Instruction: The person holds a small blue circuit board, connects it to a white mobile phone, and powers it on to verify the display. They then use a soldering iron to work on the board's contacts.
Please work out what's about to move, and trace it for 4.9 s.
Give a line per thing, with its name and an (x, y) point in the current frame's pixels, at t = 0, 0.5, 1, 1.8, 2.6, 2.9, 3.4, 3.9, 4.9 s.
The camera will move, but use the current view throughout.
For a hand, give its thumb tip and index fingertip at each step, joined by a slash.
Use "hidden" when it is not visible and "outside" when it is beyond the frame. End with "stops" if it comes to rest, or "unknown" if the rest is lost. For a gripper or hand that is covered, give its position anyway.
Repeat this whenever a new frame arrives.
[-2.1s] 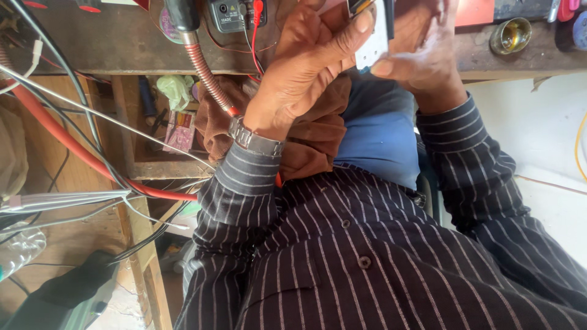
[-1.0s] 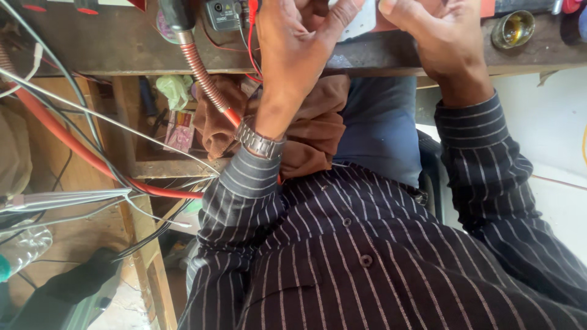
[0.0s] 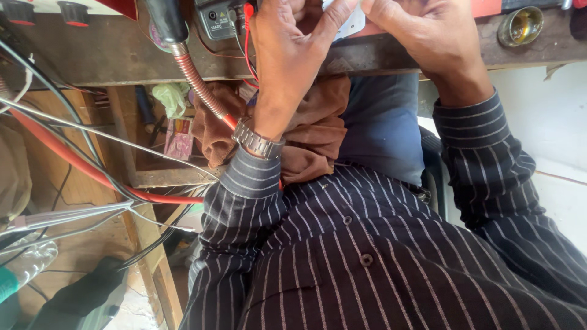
phone circuit board with display and white keypad: (347, 13) (344, 6) outside outside outside outside outside stops
left hand: outside (349, 2)/outside outside outside (358, 4)/outside (358, 2)/outside stops
right hand: outside/(361, 0) outside (372, 1)/outside (383, 7)/outside (374, 16)/outside (374, 17)/outside (374, 13)/outside stops

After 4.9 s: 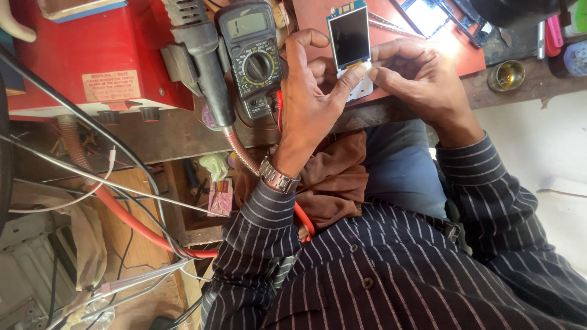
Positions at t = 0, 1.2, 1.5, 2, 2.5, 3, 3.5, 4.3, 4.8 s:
left hand: (361, 67)/(325, 40) (361, 68)/(324, 42) (360, 67)/(323, 42) (361, 68)/(323, 38) (363, 69)/(328, 38) (361, 72)/(333, 32) (363, 66)/(333, 27) (364, 65)/(335, 21) (364, 70)/(337, 26)
right hand: (374, 72)/(367, 61) (375, 74)/(367, 60) (374, 74)/(370, 59) (374, 66)/(369, 58) (377, 72)/(371, 62) (375, 73)/(369, 63) (376, 58)/(377, 52) (377, 60)/(378, 54) (377, 65)/(376, 56)

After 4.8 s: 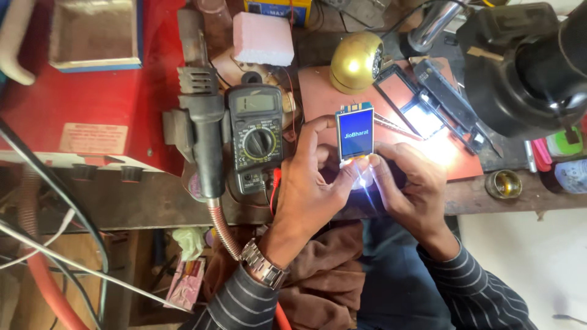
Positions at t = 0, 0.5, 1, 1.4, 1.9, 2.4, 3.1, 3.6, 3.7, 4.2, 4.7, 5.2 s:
phone circuit board with display and white keypad: (356, 145) (353, 146) (356, 142) (358, 141) (354, 139) (354, 137) (353, 135) (351, 135) (353, 135) (355, 137) (346, 138) (343, 139)
left hand: (363, 160)/(338, 119) (361, 161)/(337, 120) (365, 157)/(338, 115) (366, 156)/(337, 115) (364, 157)/(335, 112) (364, 157)/(335, 114) (364, 154)/(333, 109) (360, 152)/(333, 109) (362, 152)/(334, 109) (363, 153)/(336, 112) (353, 157)/(324, 115) (353, 158)/(323, 115)
right hand: (374, 158)/(374, 149) (371, 159)/(372, 151) (372, 154)/(375, 148) (373, 153)/(375, 146) (371, 153)/(374, 144) (370, 150)/(374, 146) (370, 147)/(373, 144) (367, 147)/(370, 141) (368, 148)/(371, 141) (371, 149)/(374, 143) (365, 152)/(367, 143) (361, 153)/(365, 144)

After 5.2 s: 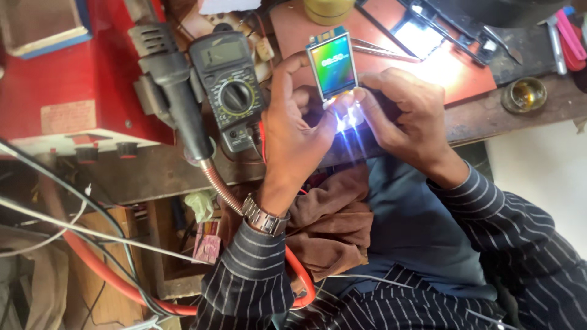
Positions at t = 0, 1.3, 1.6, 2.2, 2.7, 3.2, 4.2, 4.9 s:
phone circuit board with display and white keypad: (337, 80) (350, 71) (347, 73) stops
left hand: (350, 98)/(310, 57) (358, 89)/(323, 48) (358, 92)/(322, 49) stops
right hand: (359, 92)/(363, 81) (371, 82)/(374, 78) (369, 85)/(372, 80) stops

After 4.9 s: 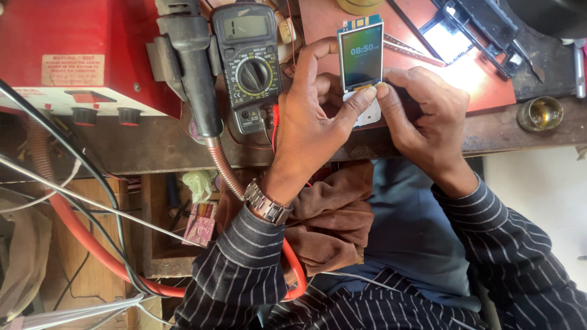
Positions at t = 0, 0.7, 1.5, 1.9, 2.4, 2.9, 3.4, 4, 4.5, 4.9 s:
right hand: (380, 85)/(388, 83) (381, 84)/(388, 82) (379, 85)/(387, 80) (379, 85)/(387, 76) (380, 84)/(387, 80) (381, 85)/(386, 79) (385, 90)/(384, 71) stops

